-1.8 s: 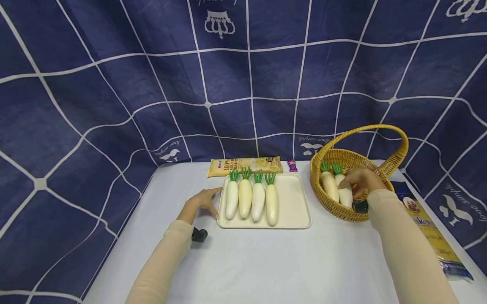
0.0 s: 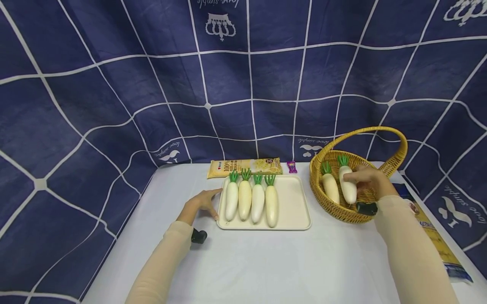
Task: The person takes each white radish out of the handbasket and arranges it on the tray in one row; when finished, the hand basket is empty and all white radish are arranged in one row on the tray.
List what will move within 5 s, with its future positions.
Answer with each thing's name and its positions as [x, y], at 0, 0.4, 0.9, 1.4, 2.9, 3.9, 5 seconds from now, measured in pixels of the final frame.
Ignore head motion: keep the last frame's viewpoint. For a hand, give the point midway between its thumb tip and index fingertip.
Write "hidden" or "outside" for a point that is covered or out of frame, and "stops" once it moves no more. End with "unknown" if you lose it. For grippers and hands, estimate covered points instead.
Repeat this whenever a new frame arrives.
white radish with green top: [348, 183] [350, 180] [351, 176] [349, 177] [349, 196] [341, 211] [322, 231]
right hand: [348, 178] [349, 175] [353, 169] [351, 169] [355, 187] [346, 200] [324, 220]

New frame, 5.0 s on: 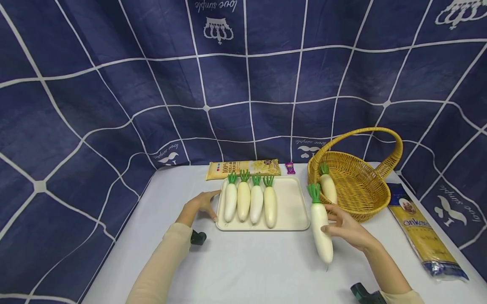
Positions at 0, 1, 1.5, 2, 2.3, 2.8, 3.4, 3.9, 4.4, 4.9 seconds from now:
white radish with green top: [320, 231] [300, 226] [292, 216] [290, 209] [288, 209] [281, 209] stops
right hand: [322, 219] [300, 216] [293, 207] [291, 202] [289, 203] [291, 203] [290, 205] [293, 203] [307, 192] [328, 173]

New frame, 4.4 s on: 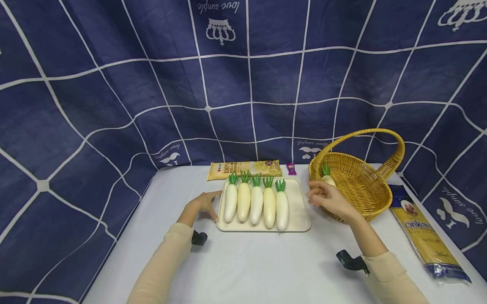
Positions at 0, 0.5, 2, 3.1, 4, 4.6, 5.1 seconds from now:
right hand: [309, 193] [330, 174] [330, 176] [329, 188] stops

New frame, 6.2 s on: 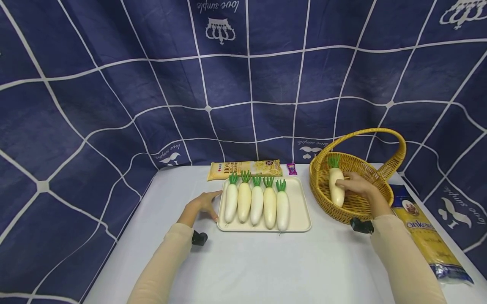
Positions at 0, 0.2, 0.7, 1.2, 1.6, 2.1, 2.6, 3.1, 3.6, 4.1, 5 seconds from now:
cream radish with green top: [336, 186] [339, 184] [341, 183] [342, 185] [341, 187] [342, 192] [342, 199] [340, 204] [334, 208] [327, 210] [319, 218]
right hand: [340, 180] [342, 178] [345, 176] [347, 178] [346, 180] [348, 184] [347, 191] [344, 196] [339, 200] [332, 202] [322, 209]

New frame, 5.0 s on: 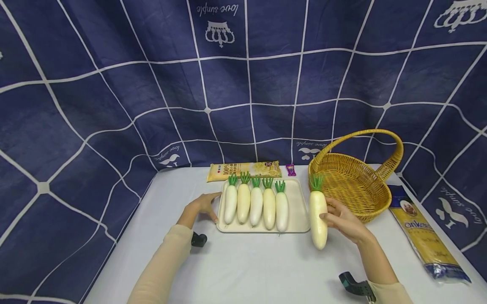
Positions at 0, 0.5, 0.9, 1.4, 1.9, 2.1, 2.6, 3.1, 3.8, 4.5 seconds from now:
cream radish with green top: [318, 218] [306, 214] [303, 210] [299, 207] [298, 207] [297, 207] stops
right hand: [321, 209] [309, 206] [305, 201] [302, 200] [301, 200] [300, 201] [298, 200] [297, 200] [295, 205] [295, 206]

